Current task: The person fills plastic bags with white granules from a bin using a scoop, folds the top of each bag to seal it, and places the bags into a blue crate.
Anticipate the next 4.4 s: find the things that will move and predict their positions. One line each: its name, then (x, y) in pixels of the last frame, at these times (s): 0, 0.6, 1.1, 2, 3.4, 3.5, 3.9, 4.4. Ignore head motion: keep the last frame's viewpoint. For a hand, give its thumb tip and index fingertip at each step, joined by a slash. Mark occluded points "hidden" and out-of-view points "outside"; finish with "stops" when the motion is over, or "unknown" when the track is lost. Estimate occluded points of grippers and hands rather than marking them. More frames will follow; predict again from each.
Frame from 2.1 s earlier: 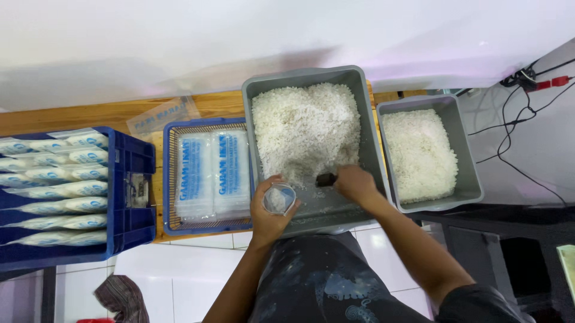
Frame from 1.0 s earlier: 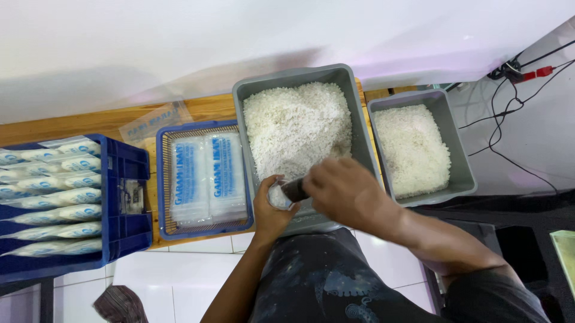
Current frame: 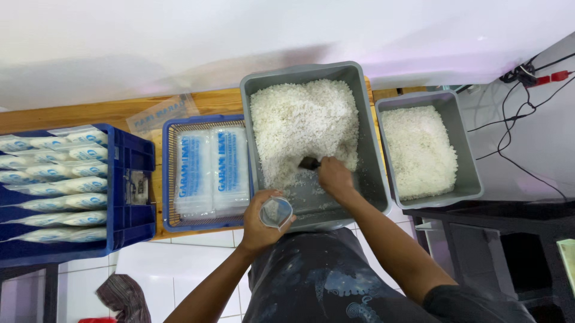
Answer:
small black scoop: (310, 163) (335, 166) (296, 190) (311, 167) (318, 179) (303, 174) (316, 170) (307, 185)
clear plastic bag with blue print: (276, 212) (287, 203) (284, 197) (280, 200) (277, 197) (278, 198) (281, 199) (288, 197)
left hand: (294, 215)/(277, 196) (304, 206)/(287, 185) (303, 201)/(286, 174) (300, 201)/(278, 181) (297, 197)/(276, 181) (297, 198)/(276, 182) (300, 200)/(278, 182) (309, 198)/(290, 177)
right hand: (322, 169)/(326, 166) (355, 167)/(353, 155) (317, 196)/(319, 193) (323, 172)/(327, 167) (330, 182)/(336, 179) (315, 178)/(320, 178) (330, 172)/(331, 164) (325, 186)/(329, 183)

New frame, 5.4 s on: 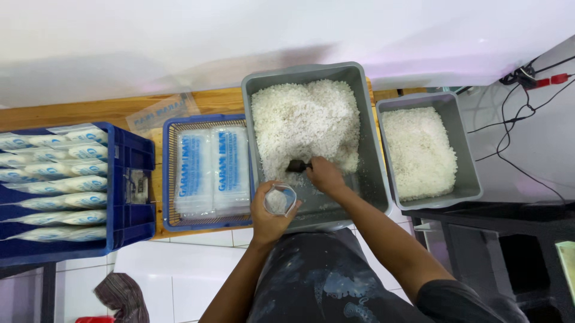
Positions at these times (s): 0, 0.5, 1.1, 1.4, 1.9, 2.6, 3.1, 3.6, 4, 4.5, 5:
small black scoop: (297, 166) (332, 164) (301, 192) (329, 172) (290, 181) (320, 180) (326, 156) (306, 162) (328, 164) (306, 190) (333, 166)
left hand: (299, 201)/(277, 184) (305, 200)/(284, 180) (303, 200)/(286, 178) (299, 198)/(279, 180) (296, 201)/(274, 186) (306, 197)/(287, 177) (300, 198)/(282, 179) (298, 199)/(277, 183) (301, 200)/(281, 183) (309, 200)/(290, 179) (302, 199)/(282, 182)
right hand: (309, 169)/(312, 166) (351, 163)/(348, 153) (320, 193)/(328, 196) (342, 175)/(348, 170) (299, 181)/(302, 177) (340, 179)/(340, 174) (347, 163)/(350, 152) (317, 169)/(322, 168) (344, 168)/(345, 162) (324, 197)/(328, 188) (350, 173)/(357, 168)

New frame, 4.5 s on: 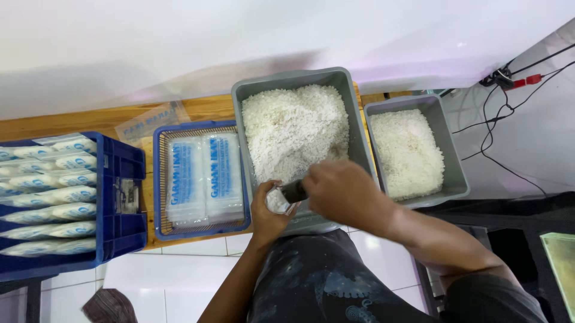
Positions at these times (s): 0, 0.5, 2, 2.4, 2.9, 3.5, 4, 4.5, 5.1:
small black scoop: (295, 191) (322, 167) (290, 189) (314, 190) (295, 179) (299, 187) (318, 164) (297, 166) (320, 177)
right hand: (313, 197)/(317, 188) (338, 174)/(345, 169) (312, 195)/(314, 189) (326, 193)/(330, 190) (307, 180)/(308, 175) (314, 192)/(320, 182) (331, 170)/(338, 167) (307, 172)/(312, 169) (339, 175)/(340, 168)

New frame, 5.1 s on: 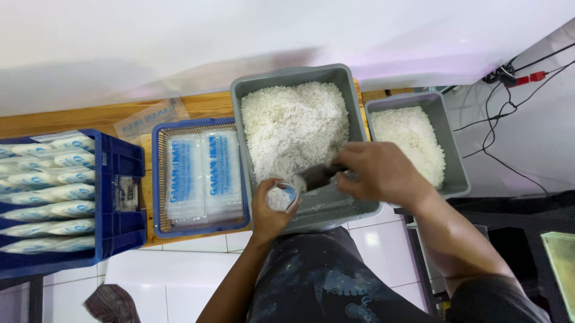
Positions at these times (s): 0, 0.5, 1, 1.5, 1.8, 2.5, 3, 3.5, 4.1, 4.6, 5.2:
small black scoop: (316, 176) (308, 167) (311, 163) (320, 165) (321, 175) (326, 167) (303, 167) (327, 170) (308, 172) (295, 171) (323, 166)
right hand: (335, 173)/(337, 166) (328, 170)/(339, 170) (323, 175)/(327, 173) (336, 170)/(337, 163) (341, 173)/(343, 164) (338, 172)/(346, 169) (312, 172)/(319, 171) (348, 169)/(346, 158) (324, 175)/(338, 172) (304, 178)/(310, 176) (342, 163)/(340, 155)

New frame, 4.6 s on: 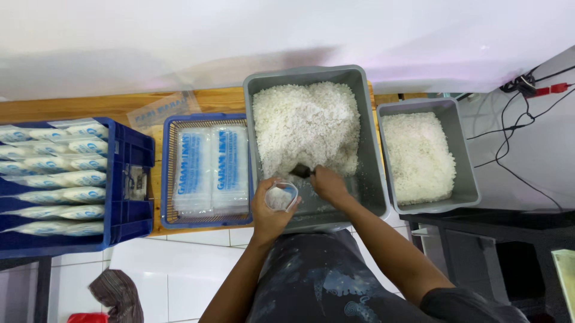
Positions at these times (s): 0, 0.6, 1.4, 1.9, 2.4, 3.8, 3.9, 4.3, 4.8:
small black scoop: (302, 170) (331, 168) (332, 163) (308, 163) (339, 166) (299, 168) (307, 169) (335, 166) (304, 190)
right hand: (311, 178)/(317, 177) (351, 166)/(349, 157) (345, 170)/(352, 166) (317, 170)/(323, 170) (360, 169)/(358, 160) (310, 174)/(314, 173) (318, 175)/(323, 172) (355, 169)/(353, 159) (323, 198)/(325, 191)

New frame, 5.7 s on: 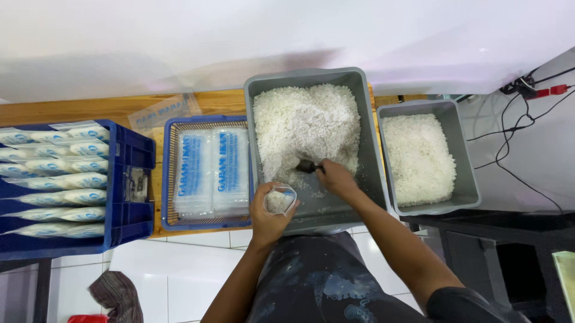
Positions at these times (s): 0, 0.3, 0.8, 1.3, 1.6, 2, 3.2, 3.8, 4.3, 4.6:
small black scoop: (307, 166) (330, 163) (306, 186) (331, 166) (309, 173) (310, 167) (354, 152) (356, 157) stops
clear plastic bag with blue print: (279, 200) (284, 196) (288, 193) (283, 192) (280, 193) (280, 193) (287, 192) (295, 188) (315, 178) (307, 181)
left hand: (297, 200)/(276, 185) (299, 198)/(281, 180) (306, 198)/(290, 176) (299, 194)/(281, 175) (296, 194)/(277, 177) (296, 194)/(274, 179) (302, 195)/(285, 176) (313, 191)/(293, 171) (328, 203)/(292, 150) (310, 185)/(304, 175)
right hand: (317, 172)/(321, 168) (348, 167)/(346, 158) (323, 191)/(325, 183) (342, 171)/(349, 170) (319, 179)/(323, 178) (323, 172)/(322, 167) (366, 151)/(369, 149) (319, 197)/(316, 167) (312, 211)/(305, 192) (309, 215)/(301, 196)

